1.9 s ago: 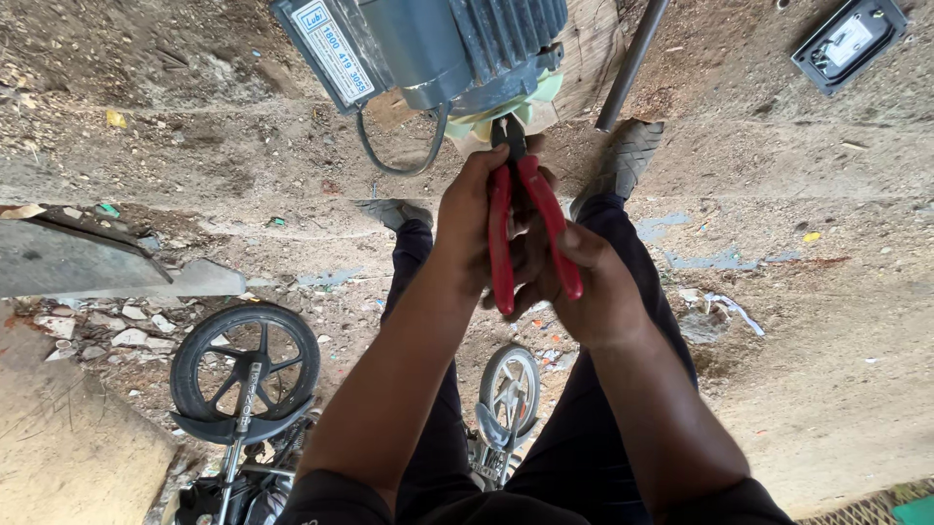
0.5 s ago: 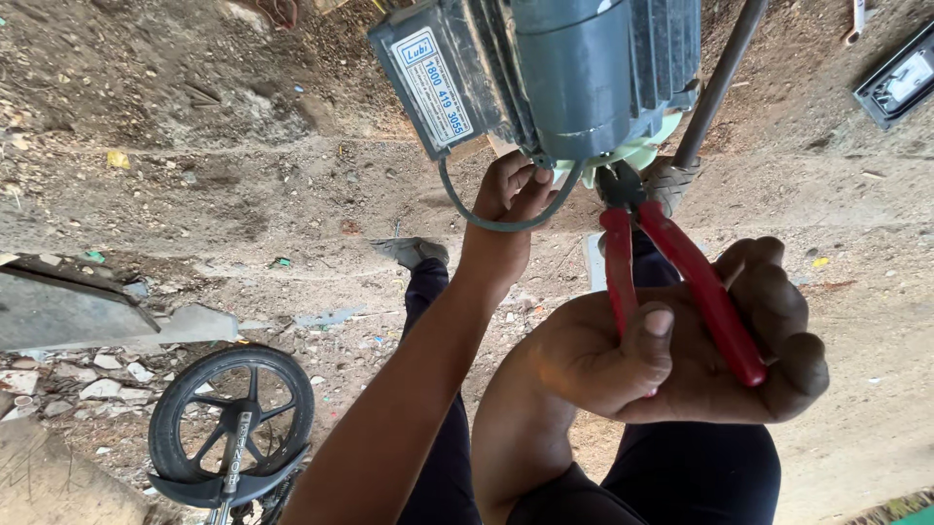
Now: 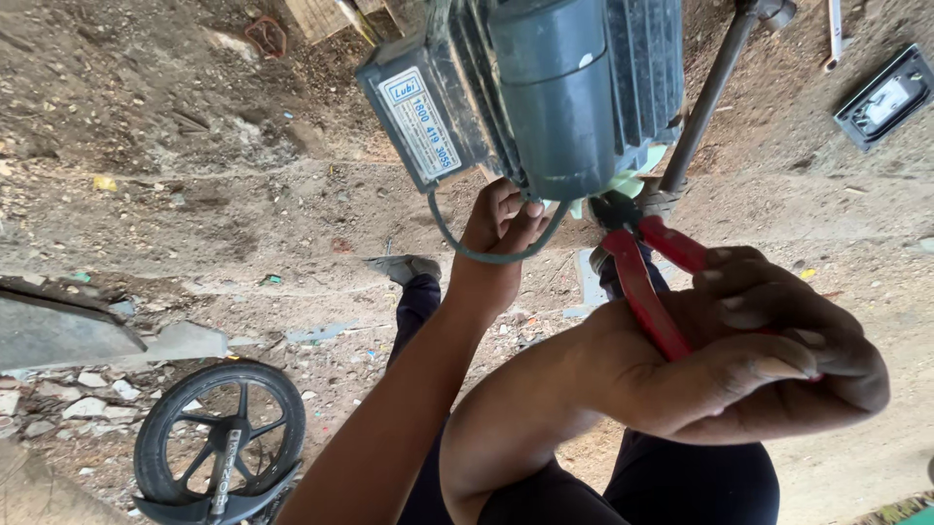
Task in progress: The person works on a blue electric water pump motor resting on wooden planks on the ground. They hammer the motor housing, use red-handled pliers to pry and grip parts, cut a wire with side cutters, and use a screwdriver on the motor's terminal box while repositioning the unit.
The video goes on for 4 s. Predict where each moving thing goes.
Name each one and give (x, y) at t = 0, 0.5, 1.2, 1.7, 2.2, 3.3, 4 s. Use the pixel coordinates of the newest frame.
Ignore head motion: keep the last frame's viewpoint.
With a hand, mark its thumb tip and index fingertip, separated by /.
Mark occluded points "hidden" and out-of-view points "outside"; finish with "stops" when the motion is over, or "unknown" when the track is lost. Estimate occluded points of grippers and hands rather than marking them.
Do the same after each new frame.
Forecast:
red-handled pliers: (668, 277) (680, 275) (685, 342) (723, 311) (721, 301) (773, 183) (721, 234)
pale green plastic motor fan: (625, 181) (641, 185) (606, 170) (578, 157) (590, 127) (610, 106) (597, 103)
left hand: (535, 205)/(526, 182) (542, 214)/(527, 188) (531, 197)/(512, 171) (515, 188)/(498, 152) (530, 160)/(499, 149) (560, 133)/(526, 130) (566, 130)/(528, 124)
right hand: (811, 359)/(859, 326) (755, 389)/(812, 373) (786, 426)/(858, 391) (776, 398)/(875, 364) (787, 358)/(872, 317) (917, 272)/outside (892, 317)/(911, 250)

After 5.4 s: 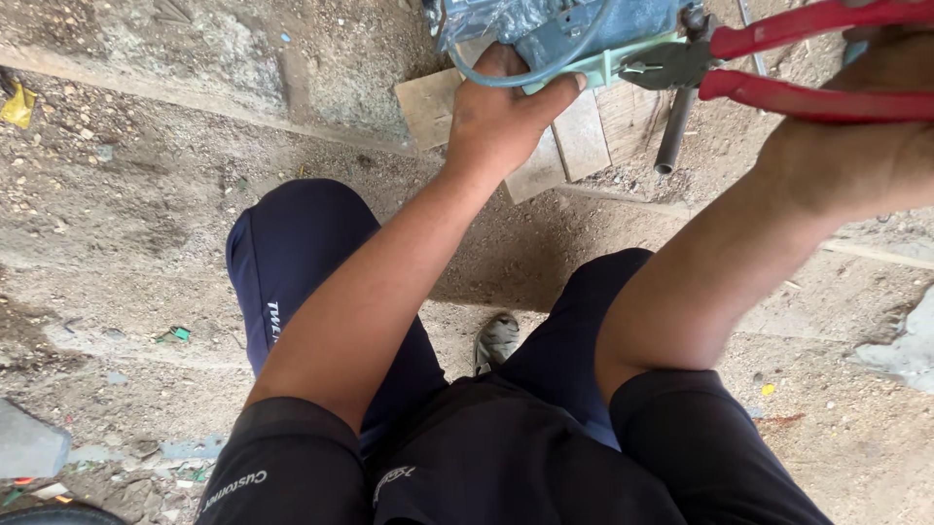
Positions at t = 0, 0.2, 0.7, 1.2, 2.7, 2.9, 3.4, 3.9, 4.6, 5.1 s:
red-handled pliers: (773, 61) (771, 75) (786, 193) (782, 166) (769, 57) (761, 40) (772, 58) (795, 98) (743, 85) (690, 116)
left hand: (574, 83)/(549, 62) (577, 80)/(555, 58) (573, 85)/(541, 74) (551, 84)/(521, 79) (567, 81)/(531, 77) (568, 78)/(532, 70) (577, 77)/(540, 61) (580, 77)/(533, 78) (595, 80)/(547, 75) (597, 83)/(553, 71)
right hand: outside/(901, 88) outside/(896, 62) outside (923, 199)/outside outside/(858, 51) outside/(860, 39) outside/(873, 29) outside (929, 91)/(884, 35) (810, 127)/(839, 123)

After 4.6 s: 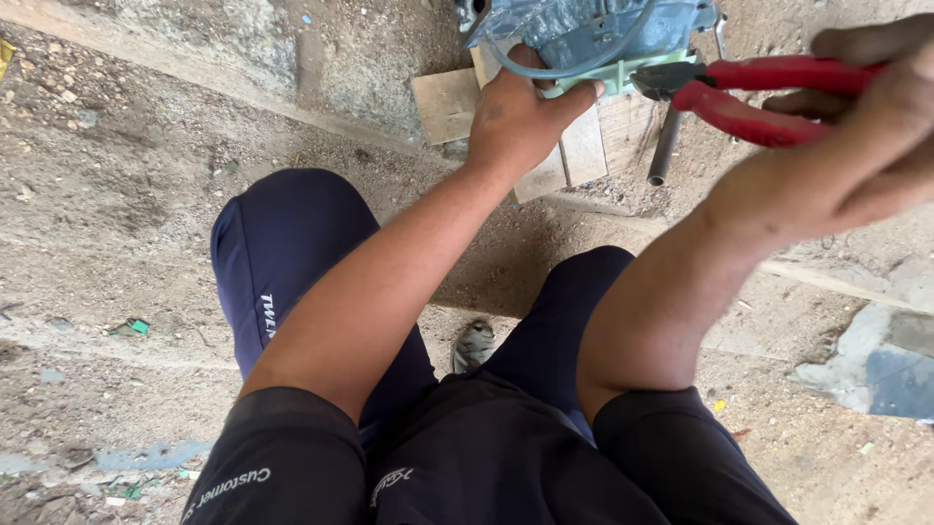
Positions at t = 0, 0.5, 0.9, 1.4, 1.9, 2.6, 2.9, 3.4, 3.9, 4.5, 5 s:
red-handled pliers: (752, 98) (715, 116) (763, 96) (784, 207) (648, 223) (718, 234) (763, 221) (723, 200) (695, 156) (698, 170) (685, 173)
pale green plastic motor fan: (613, 76) (618, 81) (609, 82) (609, 82) (597, 91) (628, 80) (652, 88) (616, 84) (616, 84) (586, 82) (638, 88)
left hand: (599, 94)/(553, 86) (601, 97)/(559, 83) (571, 68)/(550, 71) (539, 96)/(522, 99) (512, 112)/(506, 120) (589, 147)/(592, 82) (628, 124)/(633, 65) outside (575, 195)/(552, 131) (554, 170)/(531, 92) (576, 163)/(575, 166)
right hand: (911, 107)/(868, 65) (825, 126)/(841, 129) (911, 53)/(928, 27) (906, 247)/outside (713, 234)/(730, 203) (789, 256)/(815, 231) (848, 234)/(864, 209) (801, 204)/(818, 179) (768, 157)/(783, 134) (769, 170)/(787, 151) (815, 173)/(811, 145)

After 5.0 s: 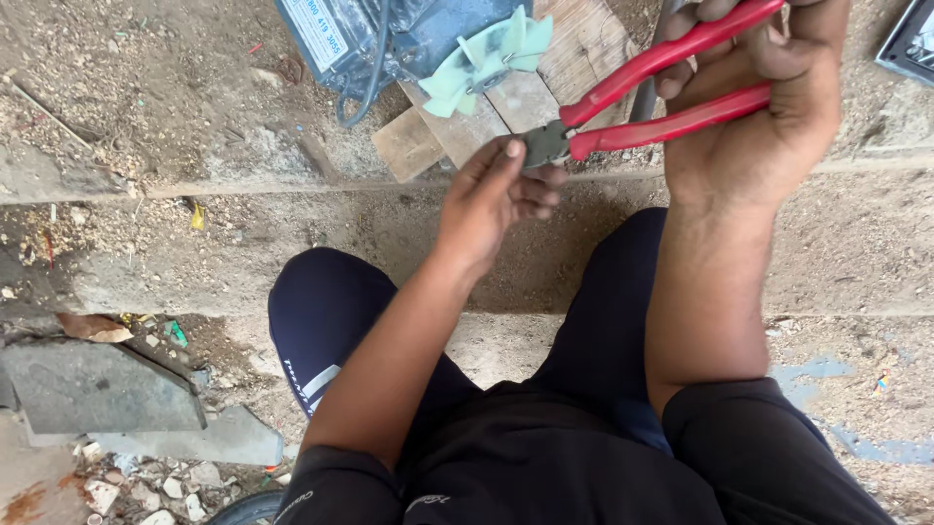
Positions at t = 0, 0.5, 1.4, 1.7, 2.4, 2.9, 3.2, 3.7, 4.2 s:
red-handled pliers: (635, 109) (665, 115) (594, 209) (575, 228) (456, 225) (489, 214) (479, 222) (460, 227) (480, 259)
left hand: (518, 146)/(545, 144) (512, 144)/(534, 163) (504, 32)/(540, 5) (461, 81)/(468, 57) (436, 93)/(493, 92) (450, 94)/(494, 105) (427, 115)/(484, 100) (410, 128)/(483, 95) (426, 99)/(501, 83)
right hand: (796, 35)/outside (664, 78)/(732, 5) (574, 247)/(573, 246) (560, 275)/(553, 259) (439, 276)/(451, 273) (468, 246)/(503, 245) (462, 246)/(479, 259) (438, 243)/(446, 249) (455, 290)/(486, 291)

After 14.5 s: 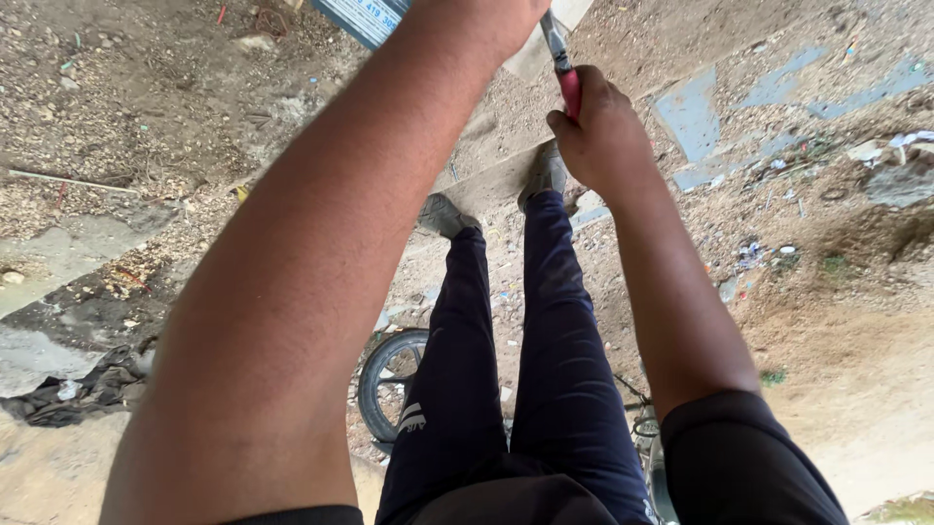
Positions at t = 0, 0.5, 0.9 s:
right hand: (554, 117)/(571, 84) (571, 115)/(558, 103) (570, 109)/(551, 109)

